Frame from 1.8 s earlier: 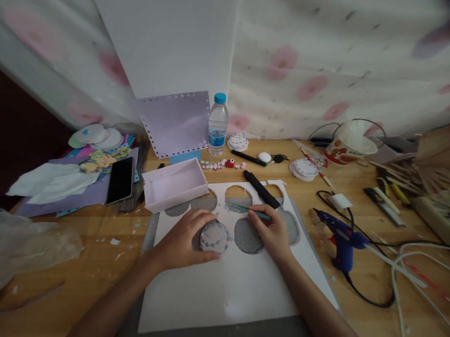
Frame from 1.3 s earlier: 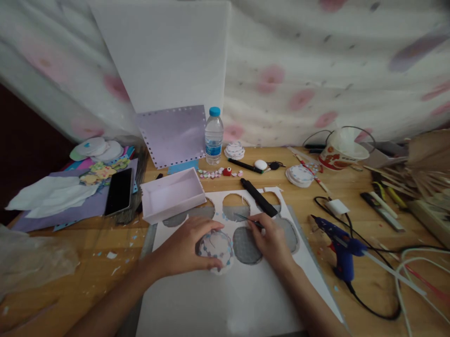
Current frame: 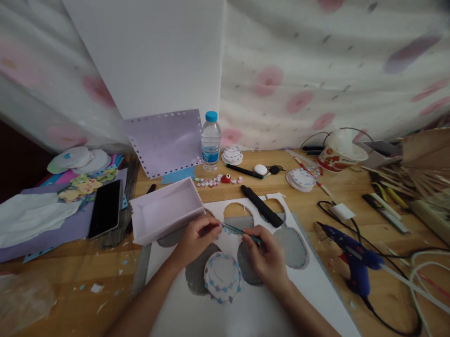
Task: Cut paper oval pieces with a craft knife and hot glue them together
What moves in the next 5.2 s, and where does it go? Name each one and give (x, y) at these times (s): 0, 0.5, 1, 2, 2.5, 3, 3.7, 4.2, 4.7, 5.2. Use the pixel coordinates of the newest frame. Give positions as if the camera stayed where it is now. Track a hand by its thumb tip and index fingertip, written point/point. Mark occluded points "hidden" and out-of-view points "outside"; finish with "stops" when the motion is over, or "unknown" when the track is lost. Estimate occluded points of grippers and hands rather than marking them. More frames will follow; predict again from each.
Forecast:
teal tweezers: (243, 233) (250, 231) (249, 236) (205, 261) (138, 289) (167, 286) (217, 319) outside outside (76, 312)
blue hot glue gun: (355, 256) (355, 256) (355, 256) (355, 256) (371, 253) (389, 251) (285, 214) (283, 216) (269, 226) (248, 232)
left hand: (221, 227)/(224, 227) (222, 227)/(225, 228) (223, 228)/(226, 229) (201, 224)/(204, 242) (146, 252)/(145, 279) (177, 249)/(173, 274) unknown
right hand: (247, 235)/(243, 234) (246, 233)/(245, 232) (245, 234)/(244, 237) (289, 302)/(282, 287) unknown

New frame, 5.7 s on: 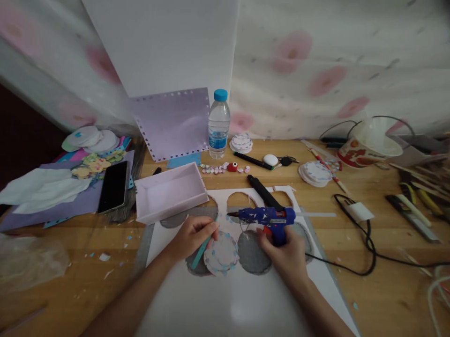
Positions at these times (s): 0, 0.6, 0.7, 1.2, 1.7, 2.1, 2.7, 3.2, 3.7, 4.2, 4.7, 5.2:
round white paper craft with blue and pink dots: (221, 254) (221, 254) (221, 254) (221, 254) (221, 254) (221, 254) (221, 254) (221, 254) (221, 254) (215, 254) (213, 247) (213, 248)
teal tweezers: (202, 248) (203, 248) (203, 248) (202, 248) (202, 249) (202, 250) (194, 248) (209, 312) (257, 295) (281, 265) (264, 273) (260, 277)
blue hot glue gun: (269, 219) (263, 221) (263, 221) (263, 222) (263, 222) (263, 223) (354, 235) (349, 237) stops
left hand: (218, 223)/(213, 242) (219, 226)/(214, 244) (219, 226)/(215, 244) (219, 226)/(215, 245) (219, 227)/(215, 244) (219, 226)/(214, 244) (210, 221)/(206, 239) (216, 256)/(215, 286) (234, 256)/(227, 287) (223, 263)/(224, 236) (224, 264)/(222, 230) (225, 262)/(223, 232)
right hand: (258, 229)/(270, 239) (258, 231)/(266, 240) (259, 231)/(266, 241) (259, 231)/(266, 241) (260, 232)/(269, 244) (260, 233)/(267, 242) (336, 244)/(341, 243) (322, 305)/(345, 320) (246, 280)/(252, 307) (274, 254)/(282, 266) (256, 260)/(264, 271) (251, 264)/(259, 275)

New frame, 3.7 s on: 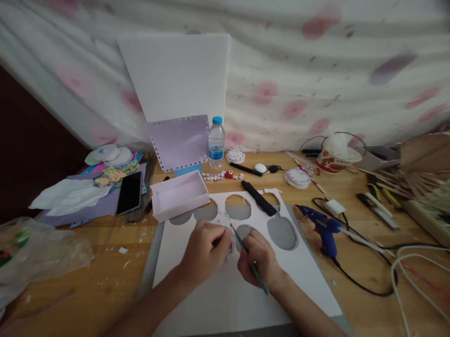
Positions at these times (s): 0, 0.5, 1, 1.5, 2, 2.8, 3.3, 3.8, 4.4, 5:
round white paper craft with blue and pink dots: (229, 244) (218, 241) (216, 236) (216, 237) (216, 238) (216, 238) (218, 239) (224, 246) stops
teal tweezers: (250, 258) (266, 236) (255, 244) (252, 247) (252, 246) (252, 245) (267, 224) (258, 216) (248, 215) (252, 215)
left hand: (231, 230)/(227, 253) (224, 245)/(225, 224) (225, 246)/(222, 220) (226, 244)/(223, 221) (225, 244)/(223, 222) (226, 244)/(223, 222) (226, 251)/(225, 224) (228, 257)/(227, 221) (200, 210)/(205, 212) (207, 213)/(209, 215)
right hand: (241, 250)/(246, 266) (260, 228)/(267, 237) (248, 236)/(255, 244) (245, 239)/(251, 246) (245, 239)/(251, 245) (246, 238)/(252, 244) (258, 218)/(261, 218) (250, 215)/(251, 214) (243, 214)/(249, 216) (248, 213)/(255, 215)

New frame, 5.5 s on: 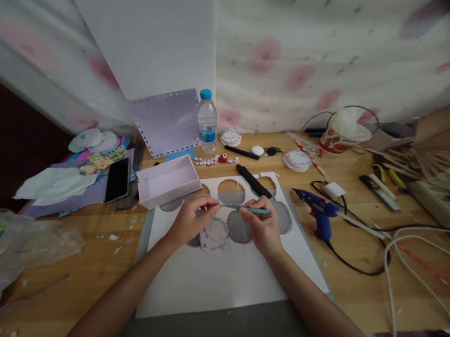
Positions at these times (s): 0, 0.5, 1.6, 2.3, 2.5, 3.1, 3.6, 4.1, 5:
teal tweezers: (247, 209) (245, 210) (225, 235) (176, 241) (185, 230) (195, 226) stops
blue hot glue gun: (319, 209) (319, 209) (319, 209) (319, 209) (305, 207) (261, 201) (252, 205) stops
left hand: (218, 207)/(220, 207) (216, 207)/(218, 212) (212, 223)/(216, 243) (184, 213)/(181, 234) (195, 204)/(189, 222) (208, 206)/(201, 224) stops
right hand: (243, 210)/(253, 211) (240, 211)/(251, 212) (237, 251)/(231, 264) unknown

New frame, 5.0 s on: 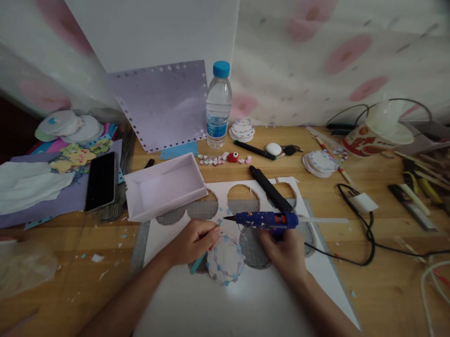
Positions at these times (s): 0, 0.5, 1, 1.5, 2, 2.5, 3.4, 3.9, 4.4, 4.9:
round white paper craft with blue and pink dots: (225, 259) (225, 259) (225, 259) (227, 260) (228, 260) (221, 251) (221, 253) stops
teal tweezers: (202, 254) (204, 254) (199, 266) (257, 312) (298, 285) (279, 281) (274, 278) (276, 279) (276, 274) (276, 274)
blue hot glue gun: (269, 222) (294, 224) (321, 226) (350, 229) stops
left hand: (220, 228)/(209, 250) (219, 227)/(210, 250) (206, 226)/(212, 252) (255, 256)/(243, 294) (238, 278)/(236, 250) (238, 268)/(232, 242) (239, 275)/(231, 245) stops

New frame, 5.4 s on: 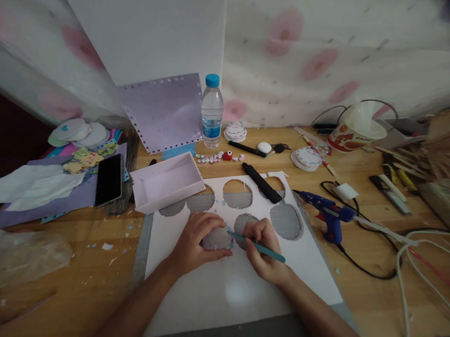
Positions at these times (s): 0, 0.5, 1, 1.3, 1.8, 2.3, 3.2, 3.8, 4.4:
round white paper craft with blue and pink dots: (218, 240) (218, 240) (218, 239) (217, 240) (218, 240) (218, 240) (219, 250) stops
teal tweezers: (259, 246) (260, 248) (264, 244) (264, 243) (263, 244) (279, 222) (261, 227) hidden hidden
left hand: (232, 254)/(226, 228) (232, 255)/(226, 228) (232, 254)/(227, 227) (232, 254)/(226, 228) (232, 255)/(227, 228) (232, 259)/(227, 230) (202, 239)/(202, 247) (220, 250)/(212, 259) (221, 252)/(213, 259)
right hand: (250, 237)/(259, 243) (251, 237)/(259, 243) (255, 233)/(263, 239) (254, 233)/(262, 239) (253, 234)/(262, 241) (270, 217)/(281, 221) (253, 223)/(255, 224) (231, 244)/(226, 238) (224, 252)/(222, 248)

